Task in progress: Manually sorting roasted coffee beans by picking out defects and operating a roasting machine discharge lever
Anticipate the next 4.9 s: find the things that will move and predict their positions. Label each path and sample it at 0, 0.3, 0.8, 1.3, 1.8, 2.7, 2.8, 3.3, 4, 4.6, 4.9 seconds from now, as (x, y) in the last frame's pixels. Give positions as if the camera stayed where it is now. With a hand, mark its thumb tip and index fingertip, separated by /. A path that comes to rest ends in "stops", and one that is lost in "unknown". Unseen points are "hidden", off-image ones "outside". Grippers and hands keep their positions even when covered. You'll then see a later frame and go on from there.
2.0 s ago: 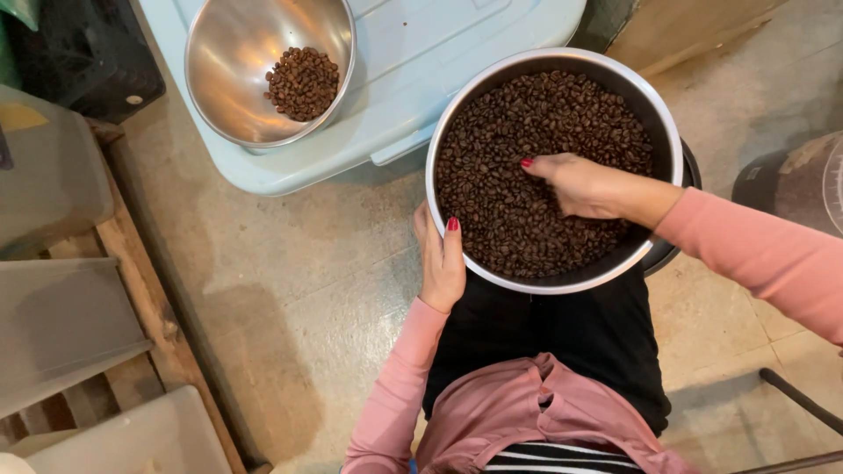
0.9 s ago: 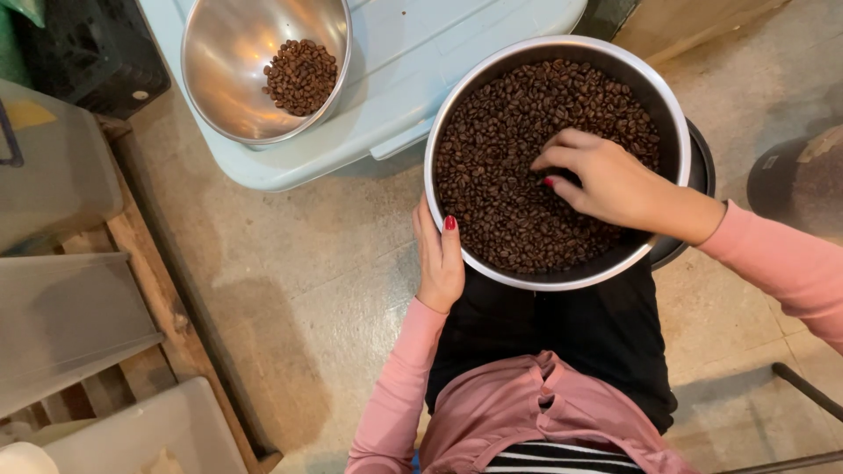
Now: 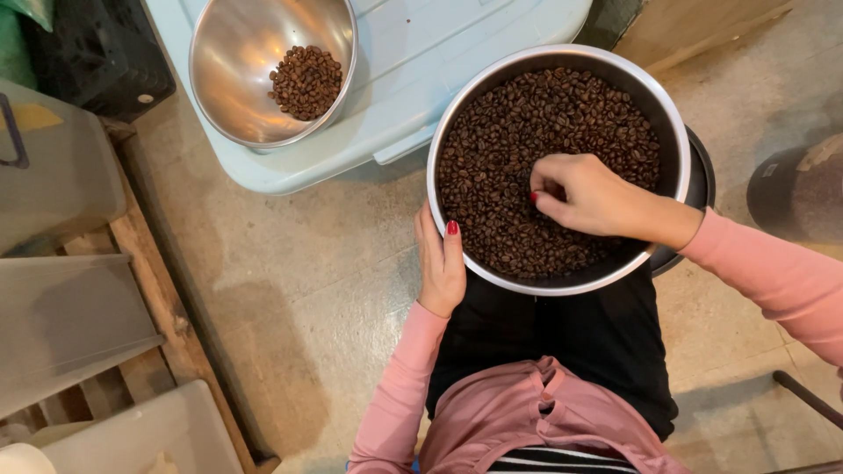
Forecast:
left hand: (452, 225)/(439, 191) (455, 225)/(440, 191) (455, 226)/(440, 190) (455, 229)/(439, 194) (452, 231)/(419, 196) (485, 135)/(514, 133) (484, 135)/(514, 135) (483, 151)/(510, 148) (484, 144)/(508, 141) stops
right hand: (542, 194)/(538, 198) (520, 209)/(504, 210) (511, 208)/(509, 211) (391, 122)/(398, 149) (390, 72)/(377, 59) (554, 140)/(531, 139) (555, 139)/(531, 137) (561, 163)/(536, 148) (553, 180)/(537, 163) (522, 193)/(519, 184) (523, 187)/(525, 179)

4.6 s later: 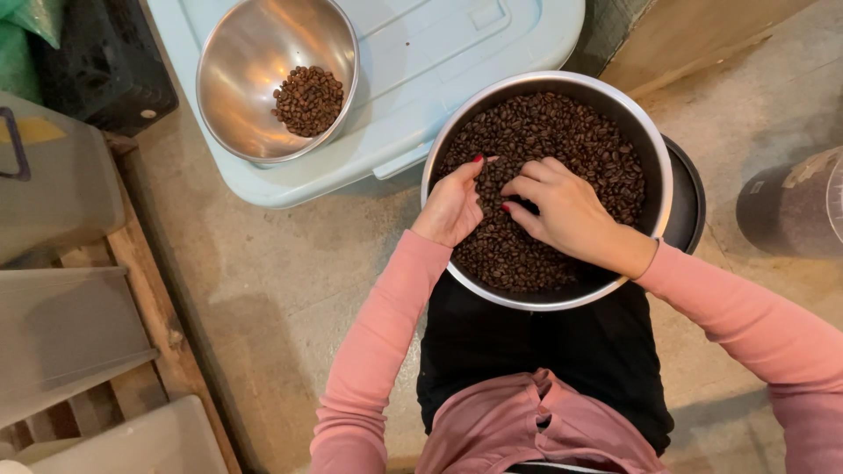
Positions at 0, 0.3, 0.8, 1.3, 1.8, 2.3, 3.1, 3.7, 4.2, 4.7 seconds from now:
left hand: (477, 160)/(500, 159) (481, 160)/(499, 158) (488, 162)/(497, 148) (494, 192)/(493, 155) (496, 121)/(480, 134) (484, 130)/(499, 142) (483, 141)/(503, 151) (482, 148)/(508, 152) (479, 153)/(507, 150) (478, 154)/(505, 151)
right hand: (512, 205)/(509, 196) (513, 199)/(515, 191) (328, 128)/(322, 121) (483, 135)/(477, 113) (529, 136)/(539, 126) (535, 141)/(530, 136) (541, 192)/(523, 180) (536, 190)/(523, 185) (586, 150)/(565, 145) (559, 181)/(545, 172)

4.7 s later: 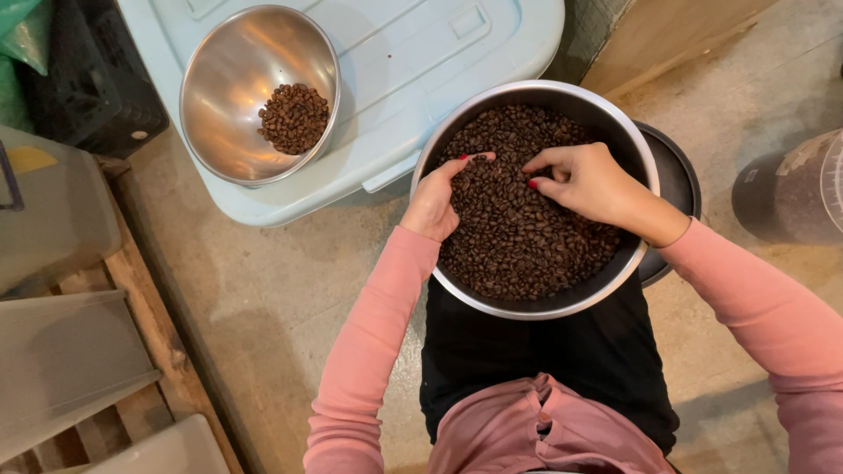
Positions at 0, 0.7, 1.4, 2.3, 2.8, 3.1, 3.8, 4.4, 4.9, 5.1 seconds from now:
left hand: (464, 158)/(490, 154) (453, 159)/(467, 158) (458, 174)/(446, 157) (463, 161)/(475, 167) (464, 161)/(472, 169) (460, 159)/(466, 169) (466, 149)/(459, 165) (459, 167)/(474, 167) (467, 155)/(460, 171) (462, 161)/(460, 173)
right hand: (545, 182)/(531, 173) (310, 129)/(301, 122) (541, 140)/(529, 134) (543, 182)/(516, 152) (542, 201)/(532, 192) (554, 189)/(553, 183) (534, 184)/(518, 182) (512, 190)/(499, 185) (534, 178)/(529, 178) (544, 153)/(543, 163)

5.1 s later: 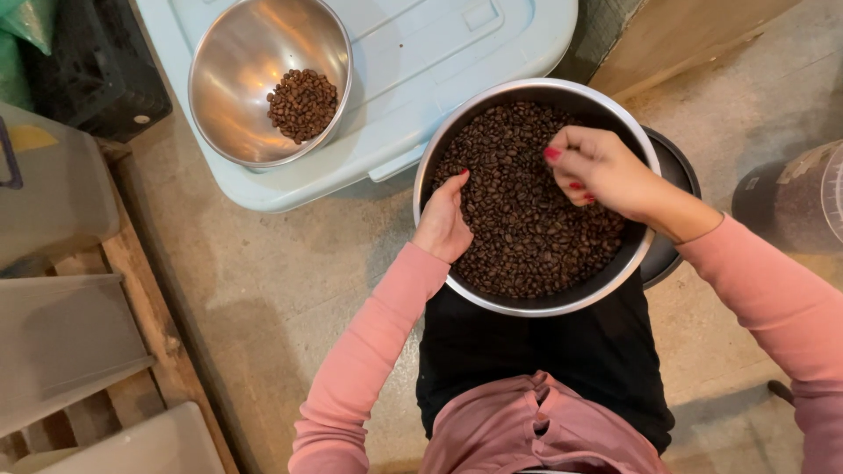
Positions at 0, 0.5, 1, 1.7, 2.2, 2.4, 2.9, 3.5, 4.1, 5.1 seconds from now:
left hand: (472, 160)/(468, 172) (479, 152)/(467, 171) (480, 154)/(470, 171) (480, 162)/(476, 176) (486, 165)/(486, 175) (488, 155)/(477, 174) (473, 174)/(496, 162) (503, 119)/(488, 132) (504, 118)/(487, 135) (508, 122)/(487, 140)
right hand: (555, 155)/(553, 164) (569, 188)/(546, 190) (551, 221)/(532, 220) (563, 180)/(553, 172) (551, 203)/(539, 200) (546, 202)/(536, 201) (576, 177)/(558, 186) (561, 177)/(544, 159) (565, 186)/(551, 181) (553, 179)/(551, 181)

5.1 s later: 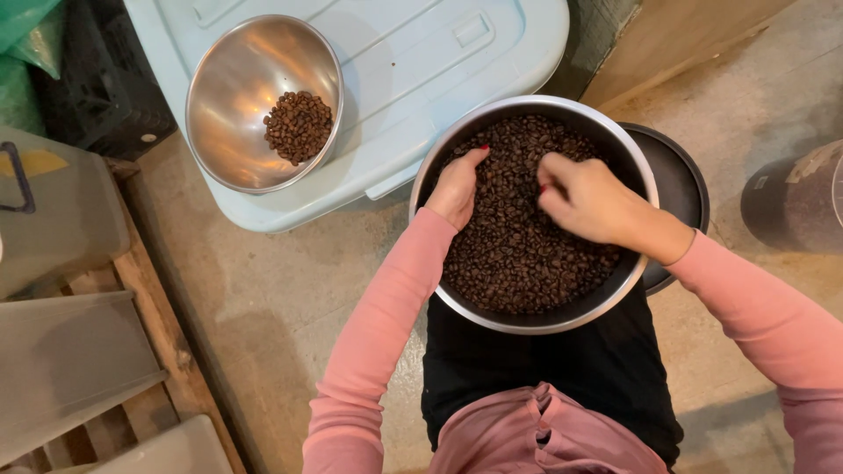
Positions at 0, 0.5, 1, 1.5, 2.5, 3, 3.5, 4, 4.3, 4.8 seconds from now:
left hand: (501, 132)/(483, 148) (488, 155)/(507, 160) (490, 156)/(506, 161) (503, 146)/(519, 157) (497, 165)/(525, 166) (511, 157)/(497, 163) (479, 158)/(513, 158) (481, 145)/(503, 152) (484, 146)/(518, 147) (473, 164)/(483, 157)
right hand: (550, 186)/(548, 188) (576, 168)/(556, 173) (545, 171)/(529, 160) (545, 237)/(525, 226) (553, 175)/(544, 169) (524, 171)/(516, 168) (544, 151)/(532, 159) (520, 182)/(506, 197) (505, 192)/(495, 195) (448, 171)/(449, 160)

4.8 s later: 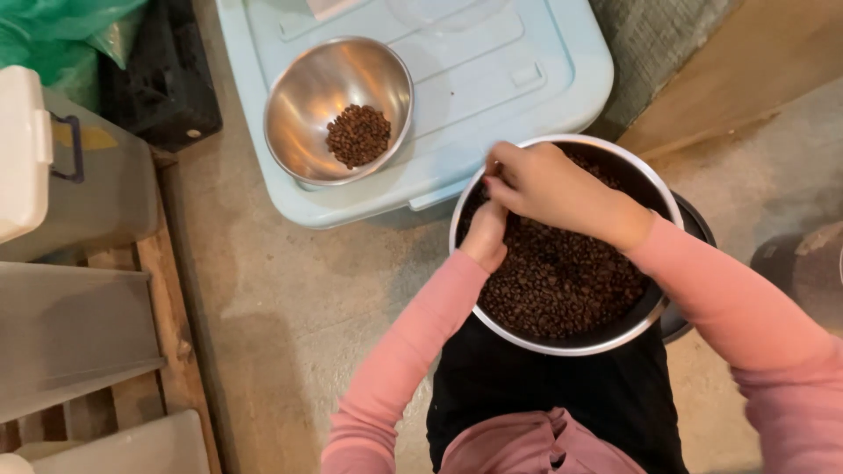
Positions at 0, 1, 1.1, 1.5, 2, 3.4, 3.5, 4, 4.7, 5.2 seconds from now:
left hand: (505, 187)/(512, 184) (547, 309)/(502, 216) (541, 302)/(500, 216) (539, 249)/(536, 211) (522, 210)/(518, 202) (513, 196)/(511, 201) (510, 196)/(510, 201) (509, 190)/(509, 200) (511, 187)/(500, 205) (504, 193)/(510, 203)
right hand: (488, 187)/(490, 177) (588, 191)/(592, 170) (593, 198)/(596, 189) (568, 174)/(552, 191) (569, 183)/(557, 179) (560, 241)/(557, 237) (567, 230)/(561, 231) (549, 210)/(536, 205) (530, 162)/(518, 155) (528, 153)/(529, 157)

